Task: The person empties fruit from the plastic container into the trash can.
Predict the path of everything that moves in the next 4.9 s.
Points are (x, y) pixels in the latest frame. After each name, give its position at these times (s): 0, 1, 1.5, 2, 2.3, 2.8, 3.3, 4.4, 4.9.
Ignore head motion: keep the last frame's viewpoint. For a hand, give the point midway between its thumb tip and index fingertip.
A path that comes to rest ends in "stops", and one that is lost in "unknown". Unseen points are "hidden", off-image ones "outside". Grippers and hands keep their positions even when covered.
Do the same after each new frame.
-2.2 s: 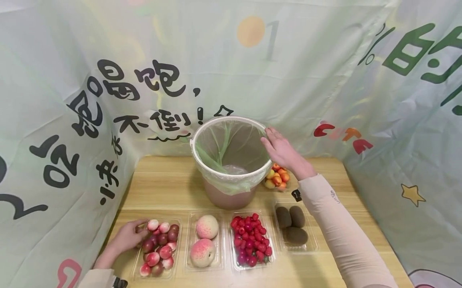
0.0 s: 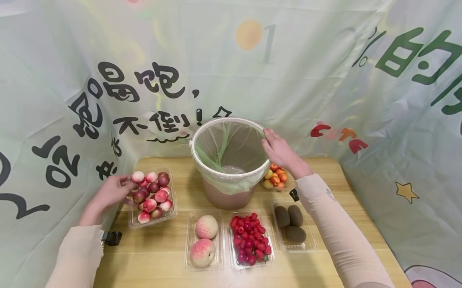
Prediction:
clear plastic container: (152, 199) (155, 157) (166, 141) (181, 132) (191, 129) (207, 127) (217, 127) stops
bunch of red and white plums: (151, 196) (152, 154) (164, 139) (178, 130) (188, 127) (203, 126) (214, 127) (219, 129) (219, 127)
left hand: (139, 184) (137, 143) (150, 128) (165, 118) (174, 116) (190, 115) (198, 116) (205, 106) (205, 104)

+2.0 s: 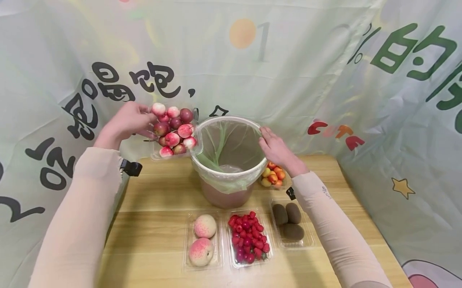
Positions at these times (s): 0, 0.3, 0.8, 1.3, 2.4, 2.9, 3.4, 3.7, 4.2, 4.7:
clear plastic container: (177, 132) (186, 129) (203, 126) (213, 126) (216, 125) (215, 124) stops
bunch of red and white plums: (174, 130) (183, 127) (199, 125) (210, 126) (215, 128) (215, 126) (212, 128) (213, 133) (214, 137) (213, 139)
left hand: (160, 118) (170, 115) (186, 115) (194, 116) (201, 106) stops

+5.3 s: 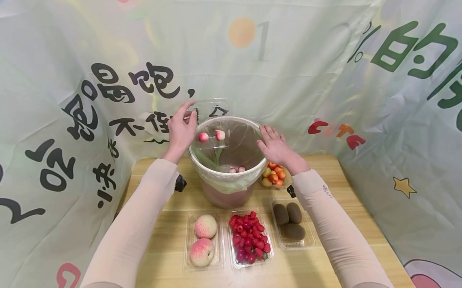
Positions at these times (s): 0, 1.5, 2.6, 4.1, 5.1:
clear plastic container: (211, 124) (208, 122) (185, 113) (155, 138) (159, 199)
bunch of red and white plums: (212, 137) (236, 169) stops
left hand: (198, 106) (195, 104) (181, 94) (130, 123) (148, 178)

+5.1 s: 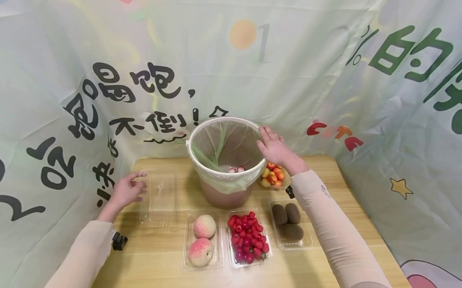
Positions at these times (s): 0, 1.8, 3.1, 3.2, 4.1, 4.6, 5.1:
clear plastic container: (159, 198) (157, 227) stops
left hand: (148, 178) (144, 210) (167, 204) (170, 205) (186, 212) (191, 220) (194, 226)

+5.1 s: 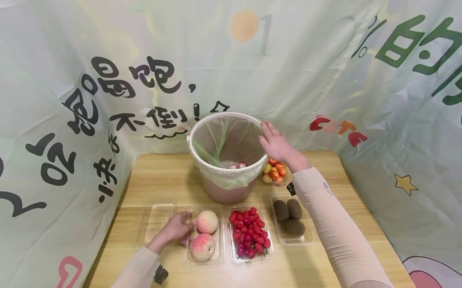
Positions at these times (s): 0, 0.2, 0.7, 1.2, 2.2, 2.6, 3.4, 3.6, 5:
clear plastic container: (204, 235) (205, 235) (201, 232) (188, 213) (166, 170) (165, 153) (184, 129) (192, 125) (214, 128)
pink and cream peach: (206, 222) (207, 222) (202, 219) (186, 198) (162, 154) (160, 137) (178, 114) (183, 109) (212, 113)
pink and cream peach: (202, 247) (203, 247) (199, 244) (185, 225) (163, 181) (162, 164) (180, 138) (187, 133) (211, 138)
left hand: (196, 222) (196, 224) (190, 223) (173, 204) (148, 161) (148, 144) (165, 120) (172, 117) (193, 112)

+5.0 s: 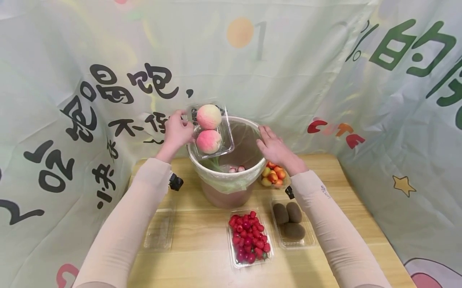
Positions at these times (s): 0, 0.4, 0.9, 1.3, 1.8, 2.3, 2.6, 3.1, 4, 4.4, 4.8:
clear plastic container: (212, 132) (212, 131) (212, 131) (211, 130) (210, 128) (208, 126) (207, 127) (207, 126) (196, 116) (188, 123) (186, 134)
pink and cream peach: (209, 117) (213, 119) (214, 120) (214, 121) (213, 136) (230, 168) stops
pink and cream peach: (209, 142) (210, 143) (209, 142) (208, 141) (210, 162) hidden hidden hidden hidden hidden hidden
left hand: (191, 117) (195, 117) (195, 118) (194, 116) (194, 114) (191, 110) (189, 111) (189, 111) (176, 107) (169, 111) (168, 121)

